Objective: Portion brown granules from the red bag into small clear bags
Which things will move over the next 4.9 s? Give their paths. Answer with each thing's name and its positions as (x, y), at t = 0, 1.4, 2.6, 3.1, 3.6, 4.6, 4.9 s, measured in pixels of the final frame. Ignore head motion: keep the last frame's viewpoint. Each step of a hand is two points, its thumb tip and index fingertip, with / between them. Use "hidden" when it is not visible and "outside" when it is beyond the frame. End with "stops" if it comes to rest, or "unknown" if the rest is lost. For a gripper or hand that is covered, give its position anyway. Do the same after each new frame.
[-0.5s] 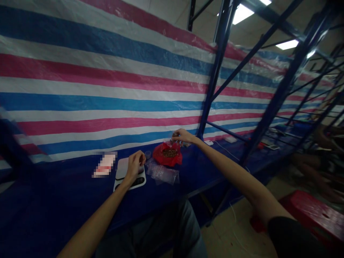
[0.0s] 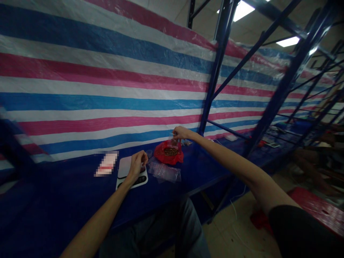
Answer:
small clear zip bag: (174, 141) (175, 142) (175, 141) (159, 155) hidden hidden hidden
small clear zip bag: (187, 142) (187, 142) (187, 142) (187, 142) (187, 142) (163, 141) (149, 152)
left hand: (144, 151)/(146, 160) (146, 152)/(147, 162) (151, 155)/(152, 167) (147, 154)/(147, 166) (169, 172)/(174, 163) (153, 144)/(154, 147) (148, 149)/(147, 153)
right hand: (174, 139)/(175, 139) (176, 139)/(174, 141) (176, 137)/(176, 139) (170, 159)/(161, 155) (165, 169)/(157, 169) (165, 143)/(162, 137) (151, 151)/(145, 149)

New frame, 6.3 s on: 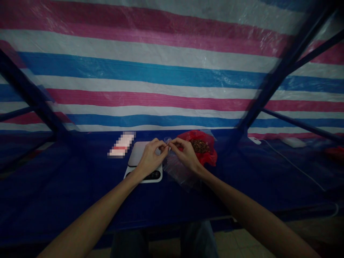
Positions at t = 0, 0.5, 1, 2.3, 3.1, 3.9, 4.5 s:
small clear zip bag: (169, 148) (170, 145) (169, 141) (169, 136) (209, 131) (204, 125) (182, 167)
left hand: (168, 147)/(166, 153) (165, 147)/(164, 153) (163, 137)/(163, 144) (156, 133)/(158, 144) (159, 138)/(163, 150) (157, 137)/(161, 148) (175, 162)/(179, 163)
right hand: (169, 145)/(168, 147) (179, 144)/(177, 141) (177, 135)/(177, 141) (178, 133)/(174, 134) (209, 128)/(208, 128) (207, 117)/(205, 119) (204, 145)/(201, 150)

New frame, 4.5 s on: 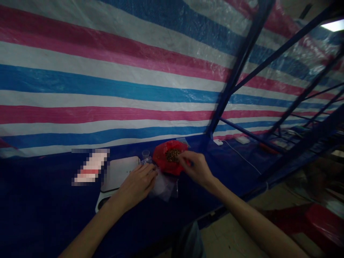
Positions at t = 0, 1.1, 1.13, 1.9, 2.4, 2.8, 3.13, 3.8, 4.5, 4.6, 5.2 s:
small clear zip bag: hidden (204, 139) (204, 140) (147, 162) (148, 165) (149, 166) (148, 167) (149, 166) (145, 160) (146, 159) (179, 142)
left hand: (154, 177)/(158, 176) (158, 179)/(158, 185) (158, 179)/(158, 186) (147, 160)/(146, 170) (147, 161)/(147, 169) (150, 163)/(149, 171) (148, 165)/(144, 173) (145, 165)/(143, 173) (138, 154)/(137, 162) (137, 154)/(135, 163) (139, 158)/(145, 162)
right hand: (178, 157)/(176, 161) (202, 138)/(203, 141) (203, 139)/(203, 142) (148, 164)/(150, 165) (148, 161)/(149, 164) (148, 160)/(151, 165) (147, 161)/(149, 167) (152, 162)/(154, 165) (151, 157)/(148, 152) (152, 157)/(149, 151) (185, 140)/(183, 138)

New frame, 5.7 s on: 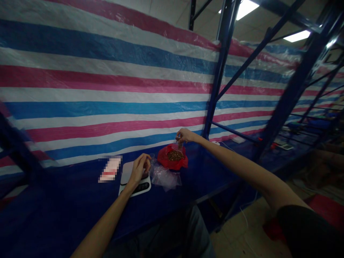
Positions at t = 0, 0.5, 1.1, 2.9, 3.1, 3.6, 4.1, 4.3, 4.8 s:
small clear zip bag: (180, 143) (176, 144) (177, 143) (175, 147) (175, 147) (180, 142) (184, 138) (186, 141) (186, 144)
right hand: (179, 143)/(177, 141) (177, 143)/(176, 142) (177, 139)/(179, 141) (175, 140)/(175, 142) (177, 141)/(177, 142) (186, 136)/(186, 141) (187, 138)/(188, 138) (189, 138)/(189, 139) (190, 143)/(195, 140)

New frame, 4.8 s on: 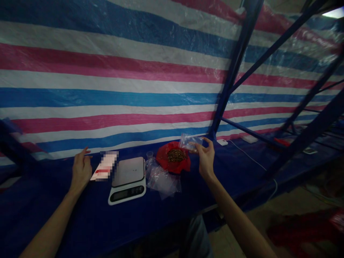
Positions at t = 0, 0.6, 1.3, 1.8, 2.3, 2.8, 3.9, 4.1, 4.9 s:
small clear zip bag: (190, 143) (158, 179) hidden hidden hidden hidden hidden hidden hidden
small clear zip bag: hidden hidden hidden (193, 133) (151, 149) (151, 155) (146, 160) stops
left hand: (87, 155)/(89, 146) (94, 154)/(93, 142) (99, 154)/(98, 141) (97, 154)/(96, 144) (142, 143)/(142, 143) (149, 153)/(148, 157) (152, 157)/(149, 160) (154, 158)/(151, 162) (153, 158)/(152, 161)
right hand: (195, 143)/(201, 139) (164, 188)/(161, 174) (184, 148)/(180, 144) (195, 134)/(196, 133) (160, 146)/(162, 136) (158, 152)/(159, 143) (150, 155)/(151, 157) stops

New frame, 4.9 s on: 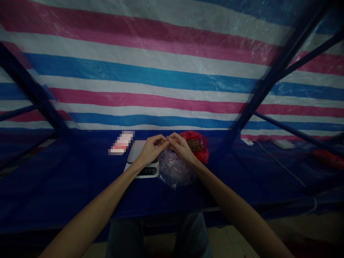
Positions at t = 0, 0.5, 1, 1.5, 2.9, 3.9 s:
small clear zip bag: (164, 143) (164, 144) (166, 145) (168, 141) (209, 126) (200, 129)
left hand: (171, 143)/(169, 147) (169, 144)/(167, 146) (169, 145)/(168, 149) (165, 145)/(163, 149) (125, 132)/(125, 134) (130, 135)/(130, 130)
right hand: (169, 139)/(169, 142) (168, 144)/(170, 141) (166, 140)/(169, 142) (175, 143)/(177, 144) (216, 125)/(213, 125) (200, 125)/(199, 124)

